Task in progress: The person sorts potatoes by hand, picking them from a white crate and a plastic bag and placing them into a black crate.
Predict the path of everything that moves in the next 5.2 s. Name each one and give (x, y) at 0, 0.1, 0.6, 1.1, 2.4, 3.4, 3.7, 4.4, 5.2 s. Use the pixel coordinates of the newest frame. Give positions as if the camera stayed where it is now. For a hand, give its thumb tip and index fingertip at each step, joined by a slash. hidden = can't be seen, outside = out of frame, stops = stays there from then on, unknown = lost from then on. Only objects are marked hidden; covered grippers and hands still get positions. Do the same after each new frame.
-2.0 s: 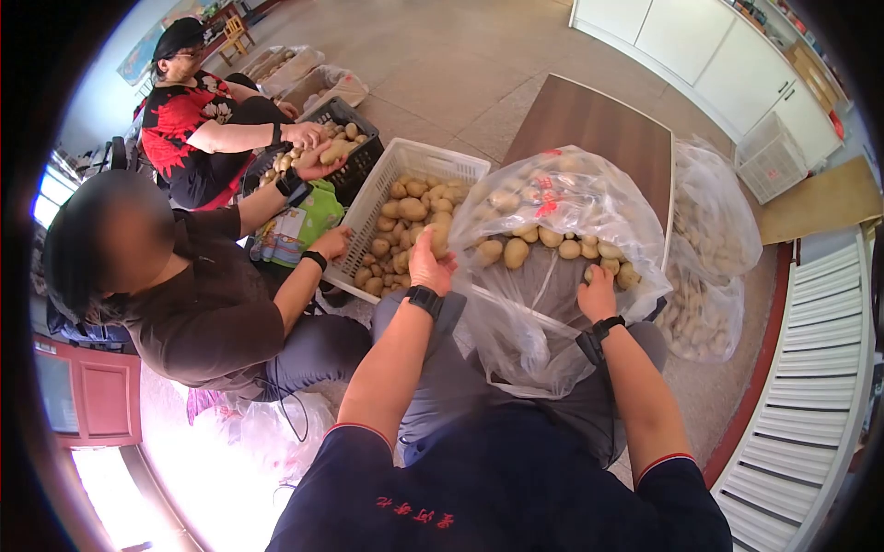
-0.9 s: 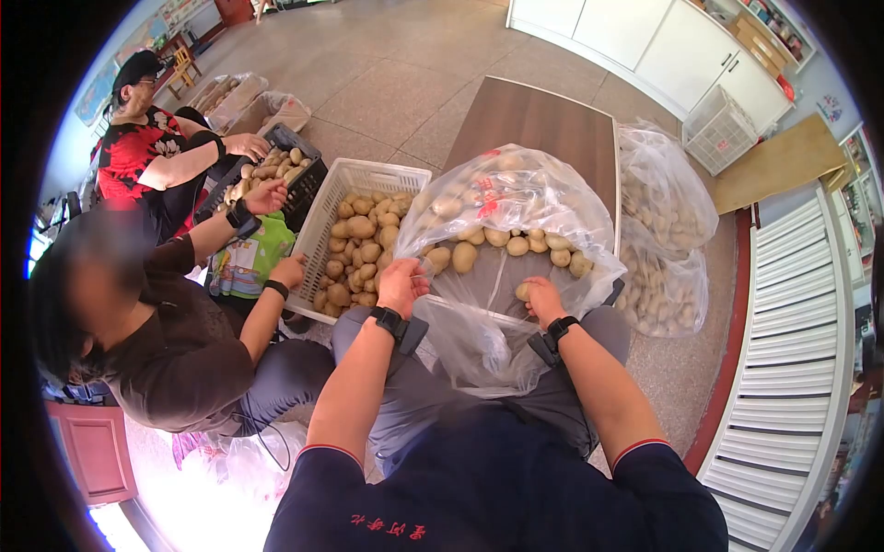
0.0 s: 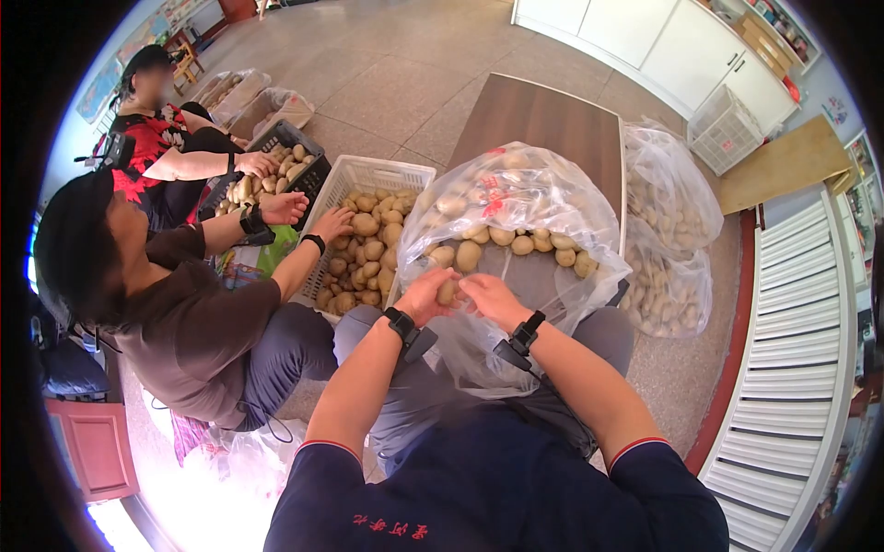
small tan potato: (447, 291) (444, 289) (442, 288) (442, 286) (379, 269) hidden hidden hidden hidden
oval tan potato: hidden hidden hidden (541, 238) (521, 288) (471, 286) (462, 286) (384, 258) hidden
round tan potato: hidden hidden hidden hidden (523, 272) (523, 272) (523, 272) (521, 273) (513, 288)
left hand: (450, 270)/(458, 276) (447, 269)/(456, 276) (445, 269)/(451, 274) (447, 268)/(451, 271) (381, 264)/(384, 264) (462, 285)/(463, 273) (461, 283)/(464, 275) (382, 255)/(375, 251) (378, 261)/(379, 259)
right hand: (462, 282)/(459, 288) (471, 281)/(473, 279) (556, 240)/(572, 224) (539, 249)/(551, 226) (517, 298)/(526, 277) (481, 275)/(475, 301) (479, 275)/(475, 301) (522, 290)/(525, 266) (515, 304)/(521, 281)

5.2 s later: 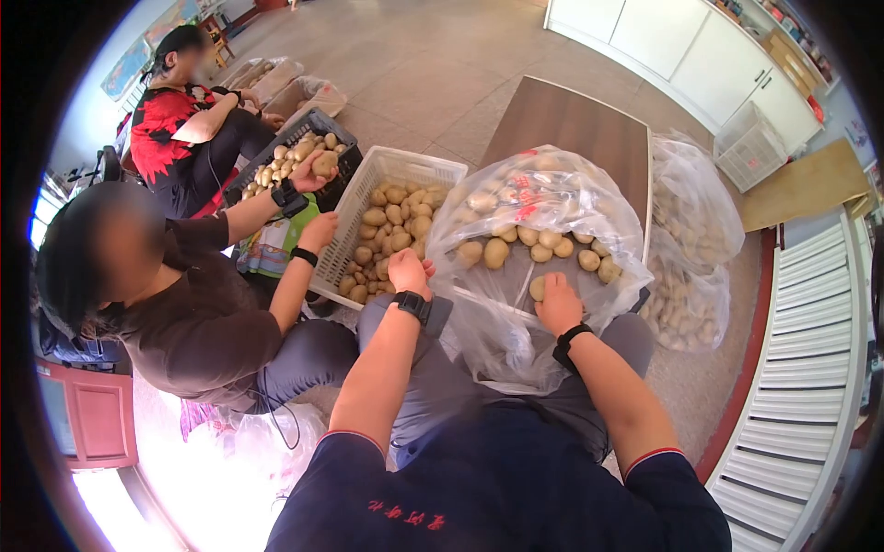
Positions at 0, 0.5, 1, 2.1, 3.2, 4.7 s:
round tan potato: (540, 287) (530, 291) (496, 276) (416, 245) hidden hidden
oval tan potato: (550, 237) (550, 237) (550, 237) (548, 237) (539, 269) (541, 276)
left hand: (408, 251)/(409, 249) (446, 253)/(446, 253) (469, 260)/(472, 264) (406, 242)/(412, 243) (411, 248)/(422, 252) (427, 245)/(431, 245)
right hand: (541, 303)/(549, 281) (530, 300)/(537, 279) (504, 270)/(502, 279) (547, 255)/(543, 226) (531, 294)/(528, 281) (537, 291)/(536, 270)

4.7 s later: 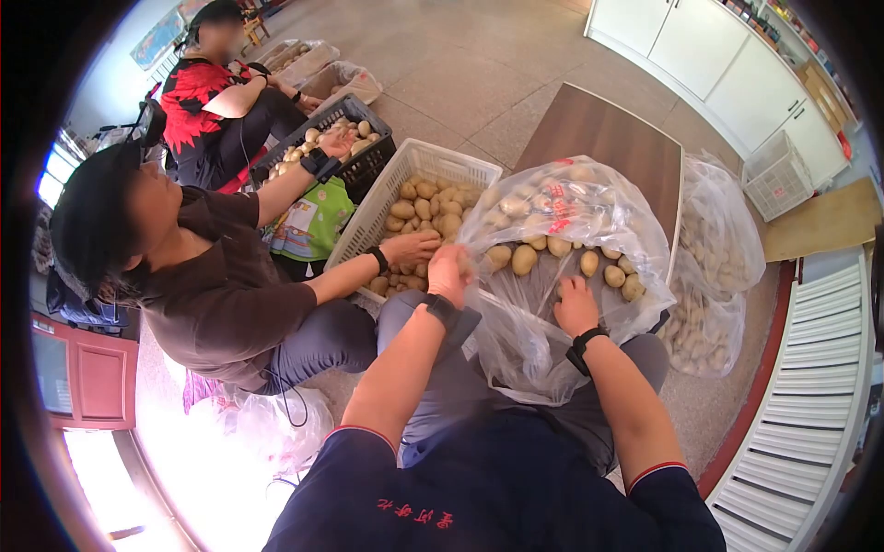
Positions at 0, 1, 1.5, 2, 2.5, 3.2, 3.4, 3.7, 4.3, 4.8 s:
oval tan potato: (566, 287) (572, 301) (537, 288) (515, 295) (498, 267) (436, 251) hidden hidden hidden hidden
small tan potato: (615, 276) (615, 276) (615, 276) (615, 276) (615, 276) (611, 280) (593, 296) (582, 302) (528, 289) (498, 281)
left hand: (458, 245)/(462, 245) (451, 248)/(453, 247) (503, 265)/(503, 269) (512, 277)/(516, 283) (497, 258)/(502, 260) (430, 250)/(433, 248) (428, 250)/(437, 253) (428, 252)/(432, 251) (501, 264)/(504, 273) (501, 265)/(504, 273)
right hand: (562, 302)/(563, 281) (567, 303)/(569, 293) (530, 289)/(534, 277) (521, 279)/(513, 298) (566, 283)/(575, 270) (595, 295)/(604, 277) (586, 306)/(593, 291) (575, 304)/(585, 296) (523, 296)/(521, 286) (549, 286)/(557, 272)

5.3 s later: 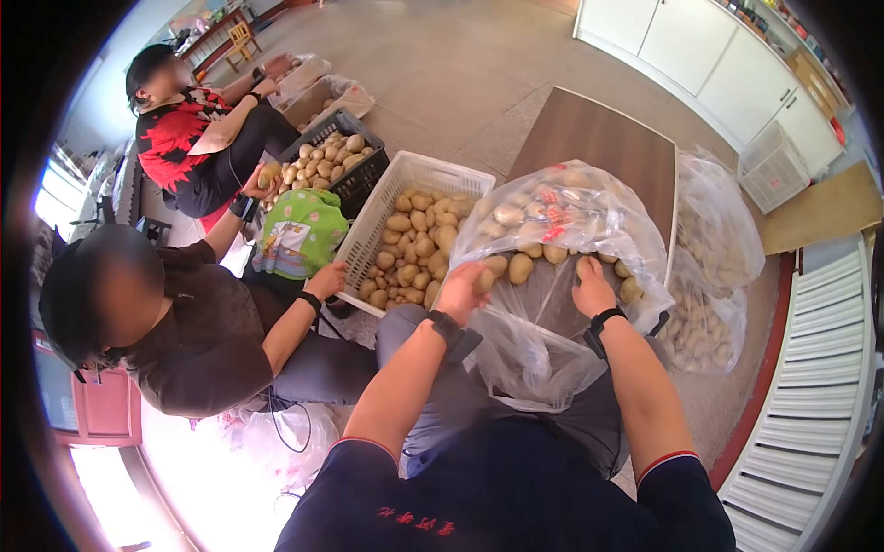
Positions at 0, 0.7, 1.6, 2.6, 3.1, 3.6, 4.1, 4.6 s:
small tan potato: (483, 280) (420, 272) hidden hidden hidden hidden hidden hidden
oblong yellowish potato: (584, 268) (560, 302) (537, 300) (475, 270) (458, 267) (421, 272) hidden hidden
large tan potato: (630, 290) (630, 290) (630, 290) (630, 283) (614, 291) (595, 299) (585, 309) (586, 316)
left hand: (481, 265)/(488, 267) (428, 263)/(425, 262) (494, 277)/(497, 279) (487, 269)/(481, 263) (470, 265)/(463, 256) (427, 267)/(420, 263) (433, 264)/(425, 260) (445, 270)/(439, 262)
right hand: (576, 288)/(583, 260) (565, 312)/(564, 297) (537, 299)/(534, 305) (620, 288)/(629, 281) (610, 295)/(626, 282) (592, 308)/(604, 288) (582, 320)/(591, 296) (588, 304)/(582, 303)

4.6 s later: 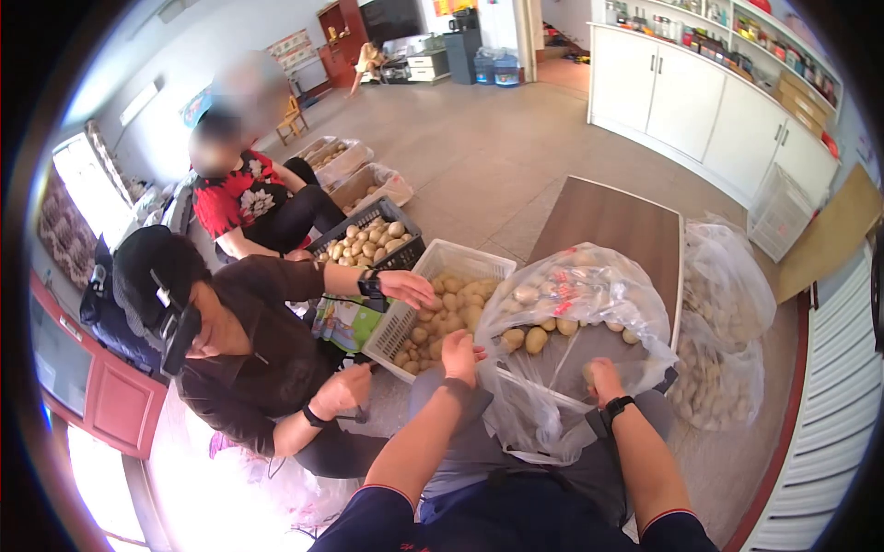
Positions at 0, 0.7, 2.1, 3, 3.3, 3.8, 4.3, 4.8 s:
large tan potato: (591, 374) (621, 361) (637, 365) (610, 360) (570, 358) (533, 367) (471, 308) hidden
left hand: (469, 336)/(465, 330) (447, 349)/(458, 353) (586, 342)/(588, 347) (526, 355)/(529, 359) (515, 354)/(518, 356) (536, 355)/(541, 356) (469, 296)/(476, 299) (434, 339)/(434, 331)
right hand: (594, 364)/(590, 365) (630, 348)/(617, 343) (636, 354)/(622, 350) (620, 352)/(607, 346) (582, 354)/(573, 350) (547, 348)/(541, 371) (546, 362)/(545, 370) (531, 353)/(533, 336)

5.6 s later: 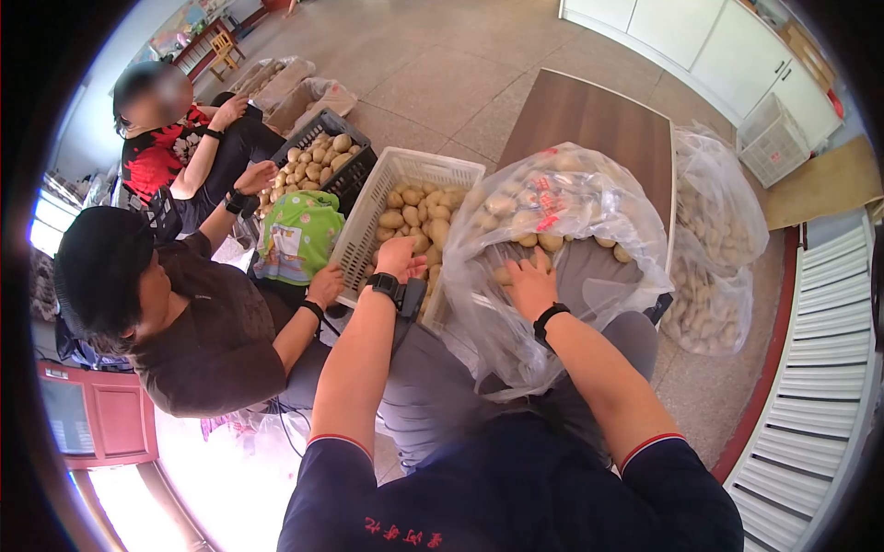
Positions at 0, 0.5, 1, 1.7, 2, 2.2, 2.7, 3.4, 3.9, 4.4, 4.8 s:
large oval potato: (529, 269) (517, 269) (505, 269) (478, 262) (445, 242) (424, 241) hidden hidden hidden hidden hidden
round tan potato: (506, 275) (526, 278) (549, 282) (549, 282) (548, 285) (548, 286) (546, 289) (544, 290) (500, 280) (484, 275) (448, 251)
left hand: (413, 237)/(411, 239) (448, 235)/(450, 237) (476, 252)/(477, 254) (470, 249)/(474, 249) (433, 232)/(436, 233) (421, 234)/(422, 233) (415, 248)/(416, 241) (438, 238)/(441, 237) (478, 258)/(479, 253) (494, 276)/(494, 268) (455, 240)/(455, 243)
right hand: (509, 288)/(511, 267) (532, 294)/(532, 268) (508, 269)/(503, 274) (507, 274)/(511, 277) (539, 292)/(543, 267) (542, 301)/(545, 271) (546, 301)/(548, 274) (546, 285)/(541, 272) (502, 270)/(497, 268) (496, 255)/(493, 287) (508, 290)/(518, 295)

